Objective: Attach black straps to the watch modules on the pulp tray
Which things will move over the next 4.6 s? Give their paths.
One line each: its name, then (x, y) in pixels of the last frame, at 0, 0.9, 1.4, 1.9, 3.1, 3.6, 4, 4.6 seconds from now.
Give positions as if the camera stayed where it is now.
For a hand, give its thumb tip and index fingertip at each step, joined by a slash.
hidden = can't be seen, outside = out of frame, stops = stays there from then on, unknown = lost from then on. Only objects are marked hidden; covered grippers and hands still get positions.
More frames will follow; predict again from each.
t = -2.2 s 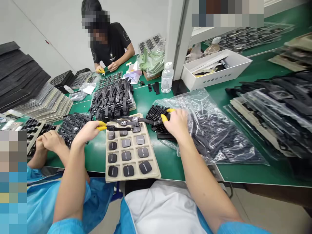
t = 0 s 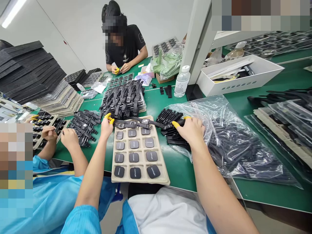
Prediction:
black square watch module: (146, 131) (146, 131) (147, 129) (153, 122) (156, 127) stops
black watch strap pair: hidden (182, 122) (186, 119) (174, 126) (161, 130) (163, 129) (162, 129) (163, 132)
left hand: (112, 120)/(111, 114) (144, 133)/(142, 133) (143, 131)/(144, 131) (153, 123)/(152, 119) (149, 130)/(160, 121) (150, 129)/(161, 121) (151, 129)/(160, 120) (155, 130)/(160, 123)
right hand: (175, 122)/(184, 120) (177, 122)/(185, 119) (177, 116)/(181, 115) (173, 117)/(172, 117) (157, 127)/(158, 131) (158, 126)/(159, 130) stops

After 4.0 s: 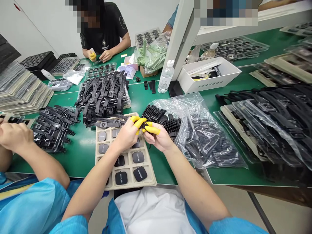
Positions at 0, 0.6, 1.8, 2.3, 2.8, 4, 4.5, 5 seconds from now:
black square watch module: (142, 125) (143, 126) (139, 123) (141, 125) (142, 126) (132, 120) (130, 124) (132, 129)
black watch strap pair: (149, 130) (150, 132) (146, 132) (149, 133) (149, 133) (140, 126) (139, 125) (141, 130)
left hand: (137, 129)/(147, 119) (141, 130)/(146, 122) (138, 126)/(142, 117) (137, 128)/(147, 119) (140, 130)/(148, 119) (134, 121)/(135, 110) (116, 124)/(121, 123) (119, 126)/(123, 125)

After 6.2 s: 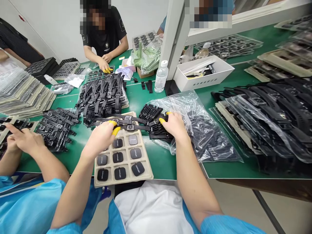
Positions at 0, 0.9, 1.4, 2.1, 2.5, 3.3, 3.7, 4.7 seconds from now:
black square watch module: (117, 131) (133, 125) (136, 129) (135, 128) (135, 127) (132, 127) (133, 127) (116, 122)
black watch strap pair: (164, 118) (144, 131) (141, 138) (141, 136) (141, 132) (141, 130) (142, 131) (133, 131)
left hand: (116, 128)/(117, 128) (132, 128)/(135, 121) (131, 134)/(140, 124) (130, 134)/(139, 124) (131, 131)/(138, 120) (131, 130)/(135, 122) (131, 130)/(136, 123) (121, 118)/(118, 118)
right hand: (161, 119)/(165, 115) (140, 125)/(142, 127) (134, 132)/(138, 138) (133, 130)/(137, 136) (135, 126)/(137, 130) (135, 123)/(137, 129) (136, 123)/(135, 128) (133, 129)/(136, 137)

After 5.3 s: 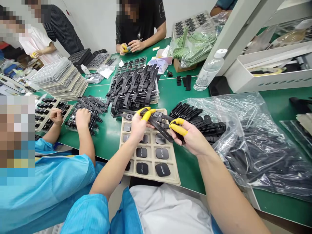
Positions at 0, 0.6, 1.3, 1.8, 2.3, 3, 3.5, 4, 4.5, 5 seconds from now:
black square watch module: (146, 114) (165, 125) (167, 124) (167, 125) (155, 114) (143, 124) (141, 125) (143, 123) stops
black watch strap pair: (163, 129) (171, 136) (174, 135) (173, 134) (165, 119) (152, 126) (151, 126) (153, 126) stops
left hand: (151, 112)/(149, 108) (160, 128)/(172, 120) (165, 128)/(174, 117) (164, 129)/(172, 120) (157, 118)/(159, 107) (132, 121)/(133, 122) (130, 120)/(132, 121) (129, 119)/(127, 116) (125, 129)/(124, 126) (126, 127)/(125, 124)
right hand: (171, 125)/(172, 127) (166, 129)/(168, 132) (170, 125)/(171, 128) (169, 126)/(170, 128) (168, 124)/(165, 123) (160, 128)/(158, 124) (160, 127)/(158, 124) (164, 127)/(161, 126) (198, 119)/(206, 116) (197, 118)/(208, 117)

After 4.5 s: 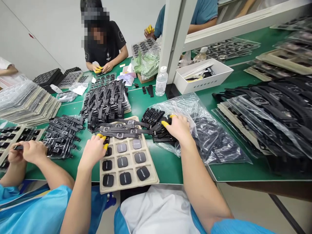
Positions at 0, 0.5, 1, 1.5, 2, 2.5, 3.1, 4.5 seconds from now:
black square watch module: (106, 140) (104, 139) (102, 132) (135, 126) (136, 127) (135, 128) (138, 128) (138, 128)
black watch strap pair: (169, 121) (168, 119) (167, 117) (147, 134) (149, 131) (145, 134) stops
left hand: (104, 145)/(104, 142) (105, 142)/(104, 139) (106, 134)/(105, 130) (141, 126)/(137, 124) (140, 127)/(139, 124) (139, 132)/(137, 126) (135, 131)/(143, 123) (135, 132)/(140, 125)
right hand: (163, 121)/(168, 118) (163, 121)/(169, 118) (164, 111)/(164, 114) (141, 129)/(143, 129) (147, 122)/(146, 125) (142, 129)/(141, 132) (141, 130)/(141, 133) (139, 127)/(141, 132)

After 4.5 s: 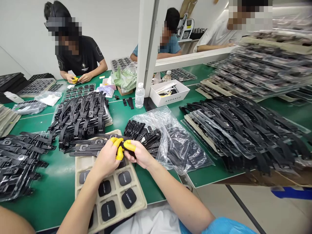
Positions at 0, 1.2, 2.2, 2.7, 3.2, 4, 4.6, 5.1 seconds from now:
black square watch module: (121, 144) (123, 144) (123, 145) (115, 147) (94, 141) (121, 148) stops
black watch strap pair: (130, 151) (130, 149) (131, 156) (132, 161) (119, 148) (128, 161) (129, 158) (129, 156)
left hand: (119, 149)/(123, 140) (121, 148)/(125, 141) (122, 149)/(127, 141) (121, 146)/(117, 142) (98, 135)/(95, 137) (119, 153)/(127, 141) (119, 151)/(125, 140) (119, 150)/(125, 140)
right hand: (123, 143)/(125, 148) (124, 143)/(126, 141) (124, 145)/(127, 142) (123, 147)/(127, 159) (124, 146)/(129, 151) (120, 154)/(125, 157) (122, 150)/(126, 154) (123, 148)/(129, 153)

